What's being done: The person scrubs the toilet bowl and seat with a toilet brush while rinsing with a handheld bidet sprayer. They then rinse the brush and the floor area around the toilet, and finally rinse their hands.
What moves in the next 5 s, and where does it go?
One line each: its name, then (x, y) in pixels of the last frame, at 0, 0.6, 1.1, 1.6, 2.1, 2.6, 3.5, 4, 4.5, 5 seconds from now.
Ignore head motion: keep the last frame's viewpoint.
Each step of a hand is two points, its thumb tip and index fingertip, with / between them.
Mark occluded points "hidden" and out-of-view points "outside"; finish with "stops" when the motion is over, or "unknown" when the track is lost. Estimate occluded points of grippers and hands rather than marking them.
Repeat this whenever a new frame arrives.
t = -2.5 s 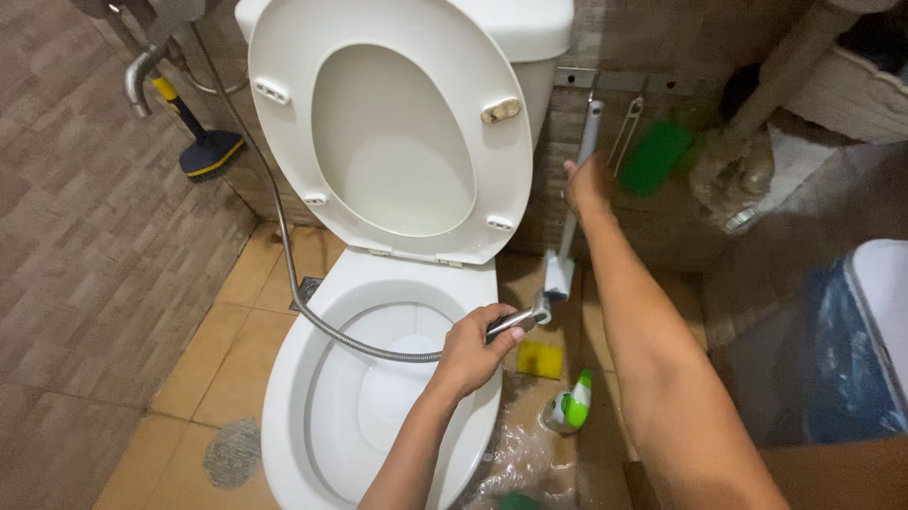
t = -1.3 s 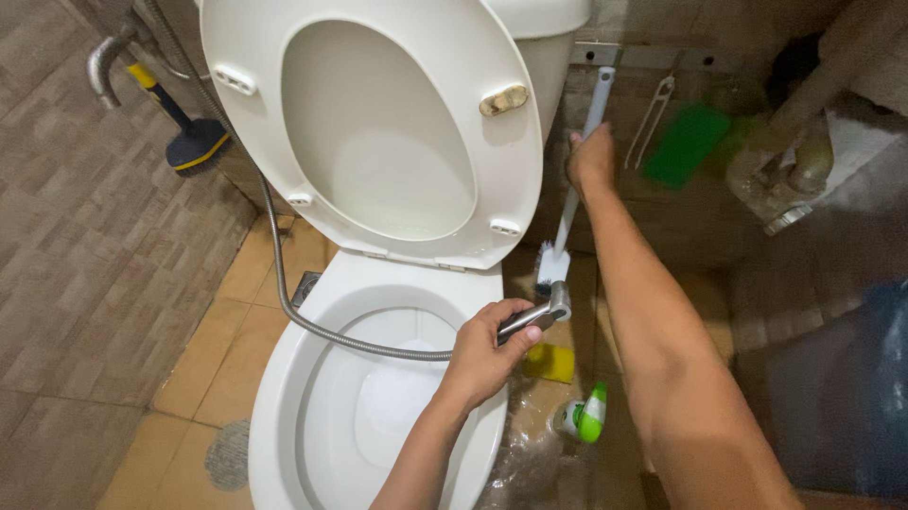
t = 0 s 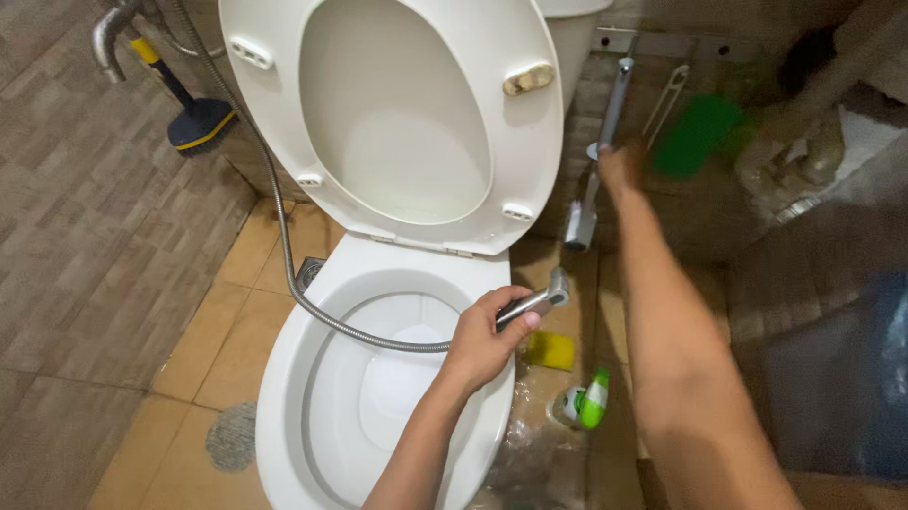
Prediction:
chrome bidet sprayer with hose: (533, 303) (531, 340) (537, 343) (534, 341) (532, 342) (535, 340) (533, 338) (548, 342) (577, 344) (564, 336)
yellow and green sponge: (549, 350) (561, 353) (569, 354) hidden hidden hidden (547, 299) (574, 305) (590, 310) (588, 300)
left hand: (535, 321)/(527, 301) (534, 358)/(524, 328) (537, 359)/(531, 334) (536, 358)/(528, 335) (534, 356)/(527, 335) (534, 358)/(528, 335) (535, 349)/(529, 335) (547, 352)/(537, 335) (575, 357)/(566, 343) (562, 350)/(554, 339)
right hand: (603, 143)/(608, 153) (533, 321)/(530, 318) (526, 357)/(524, 354) (527, 350)/(524, 347) (541, 349)/(540, 345) (529, 350)/(528, 346) (571, 271)/(527, 271) (594, 269)/(550, 259) (592, 260)/(563, 268) (574, 260)/(563, 265)

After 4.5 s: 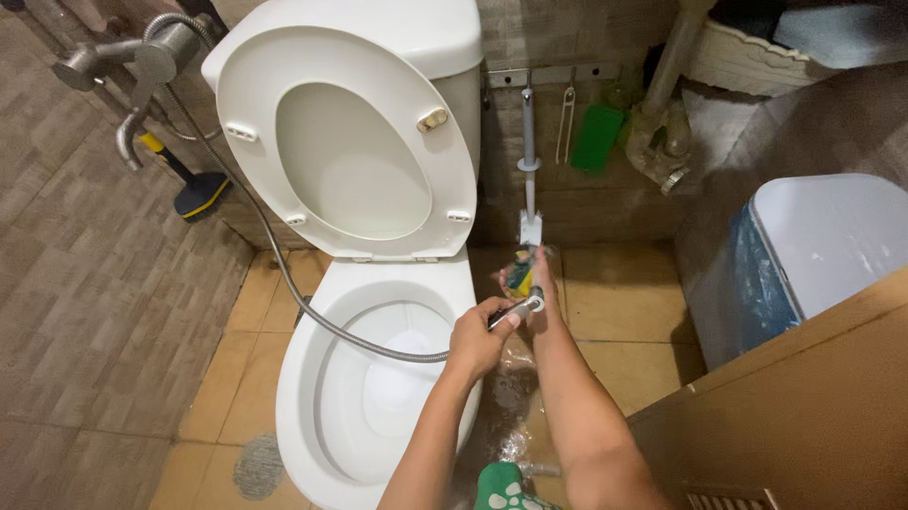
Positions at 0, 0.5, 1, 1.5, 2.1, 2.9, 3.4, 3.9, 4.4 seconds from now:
chrome bidet sprayer with hose: (518, 309) (509, 305) (515, 304) (503, 312) (525, 316) (512, 301) (519, 295) (567, 270) (562, 275)
yellow and green sponge: (519, 278) (519, 273) (519, 268) (540, 244) (529, 260) (538, 255) (544, 251) (789, 60) (771, 32)
left hand: (516, 318)/(511, 311) (507, 315)/(502, 310) (516, 314)/(510, 303) (504, 319)/(497, 310) (523, 324)/(518, 308) (511, 313)/(503, 305) (522, 301)/(514, 295) (571, 279)/(563, 273) (567, 282)/(559, 277)
right hand: (538, 249)/(517, 260) (528, 254)/(521, 260) (535, 243)/(513, 256) (530, 236)/(533, 238) (550, 239)/(526, 246) (538, 251)/(529, 260) (554, 227)/(551, 240) (757, 65)/(803, 70) (824, 11)/(836, 9)

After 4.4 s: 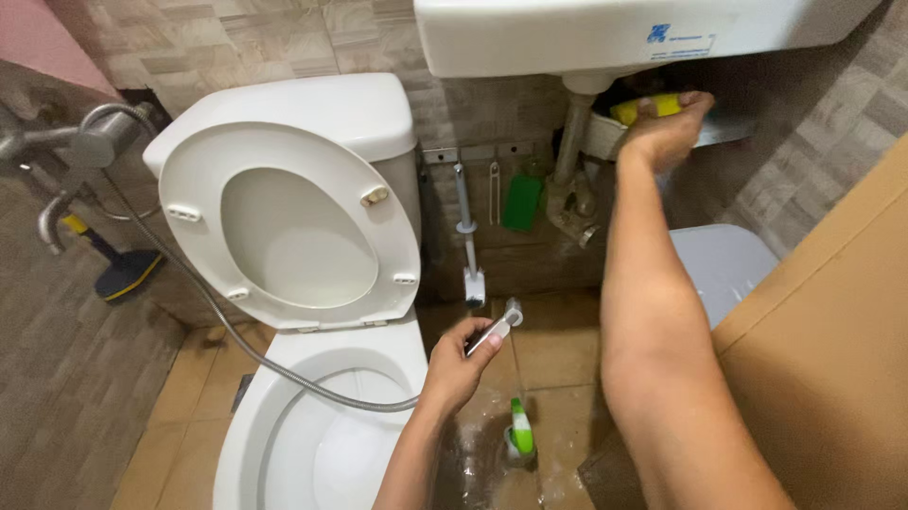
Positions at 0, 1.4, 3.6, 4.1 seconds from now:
chrome bidet sprayer with hose: (495, 329) (445, 412) (437, 288) (440, 287)
yellow and green sponge: (645, 108) (666, 113) stops
white cleaner spray bottle with green top: (519, 433) (506, 458) outside outside
left hand: (499, 335)/(493, 329) (446, 423)/(446, 417) (442, 301)/(446, 293) (446, 295)/(449, 291)
right hand: (676, 97)/(683, 95) (502, 423)/(509, 393) outside outside

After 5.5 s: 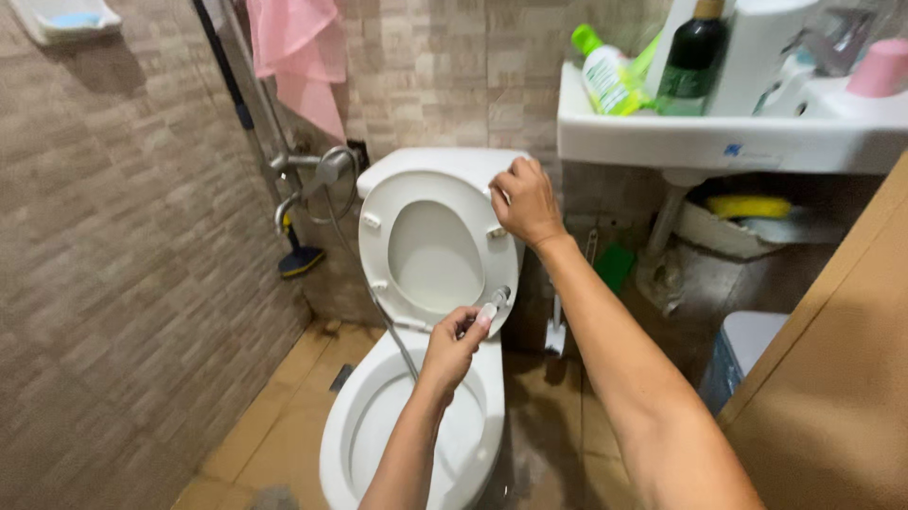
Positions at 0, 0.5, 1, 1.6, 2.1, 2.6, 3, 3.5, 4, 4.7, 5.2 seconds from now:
chrome bidet sprayer with hose: (485, 312) (475, 349) (492, 343) (471, 315) (433, 346) (455, 377) (439, 396) (439, 387) (443, 380) (437, 385) (443, 370)
left hand: (489, 319)/(491, 319) (478, 358)/(476, 352) (494, 353)/(490, 342) (471, 325)/(466, 309) (435, 356)/(433, 344) (461, 384)/(456, 373) (440, 407)/(439, 400) (441, 396)/(440, 389) (445, 388)/(441, 380) (441, 390)/(438, 387) (441, 372)/(441, 366)
right hand: (494, 190)/(497, 189) (501, 307)/(500, 308) (512, 311)/(509, 316) (501, 305)/(497, 311) (481, 323)/(480, 329) (489, 330)/(490, 332) (449, 329)/(450, 337) (463, 340)/(457, 355) (463, 330)/(457, 339) (446, 386)/(447, 384) (445, 362)/(433, 375)

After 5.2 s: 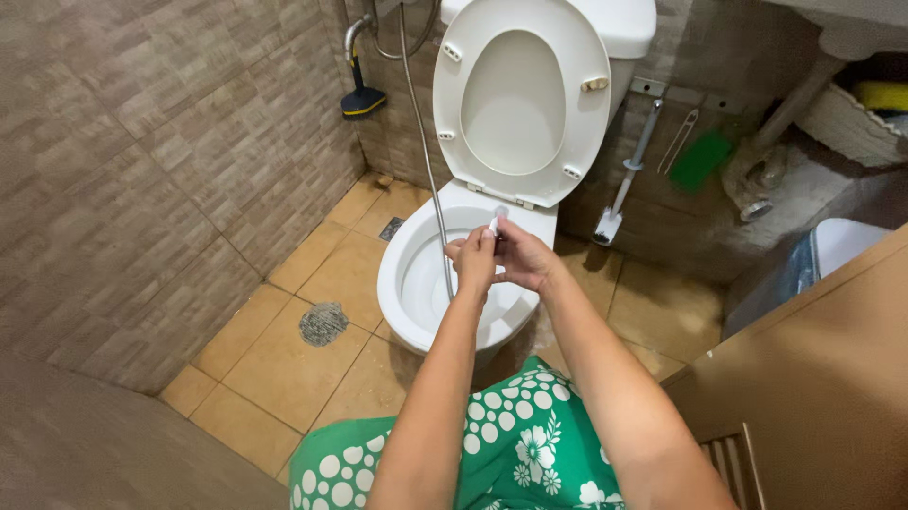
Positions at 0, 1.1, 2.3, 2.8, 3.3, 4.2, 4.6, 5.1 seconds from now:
chrome bidet sprayer with hose: (494, 231) (559, 120) (511, 248) (450, 272) (428, 300) (480, 313) (456, 292) (500, 241)
left hand: (491, 232)/(491, 228) (468, 278)/(463, 264) (401, 316)/(405, 308) (379, 320)/(382, 317) (379, 328)/(383, 324) (430, 340)/(438, 334) (391, 322)/(396, 320) (405, 313)/(415, 302)
right hand: (500, 221)/(483, 233) (572, 91)/(553, 104) (515, 221)/(499, 234) (439, 244)/(433, 265) (411, 273)/(410, 297) (463, 287)/(467, 317) (450, 267)/(444, 289) (496, 216)/(490, 235)

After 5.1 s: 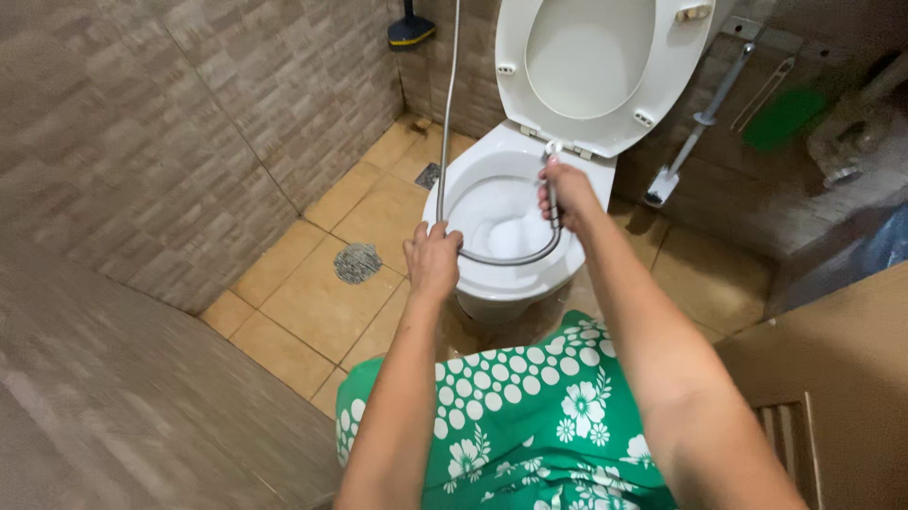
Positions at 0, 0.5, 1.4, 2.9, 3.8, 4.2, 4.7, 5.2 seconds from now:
chrome bidet sprayer with hose: (552, 186) (547, 212) (442, 264) (494, 334) (615, 261) (650, 235) (660, 216) (592, 202)
left hand: (449, 249)/(459, 240) (449, 253)/(463, 245) (406, 278)/(409, 279) (451, 291)/(449, 295) (479, 267)/(502, 245) (497, 264)/(521, 238) (495, 266)/(519, 237) (448, 275)/(467, 246)
right hand: (552, 158)/(543, 178) (540, 189)/(536, 213) (426, 254)/(430, 265) (503, 310)/(495, 318) (644, 250)/(615, 250) (685, 224)/(651, 224) (696, 205)/(662, 205) (619, 178)/(591, 189)

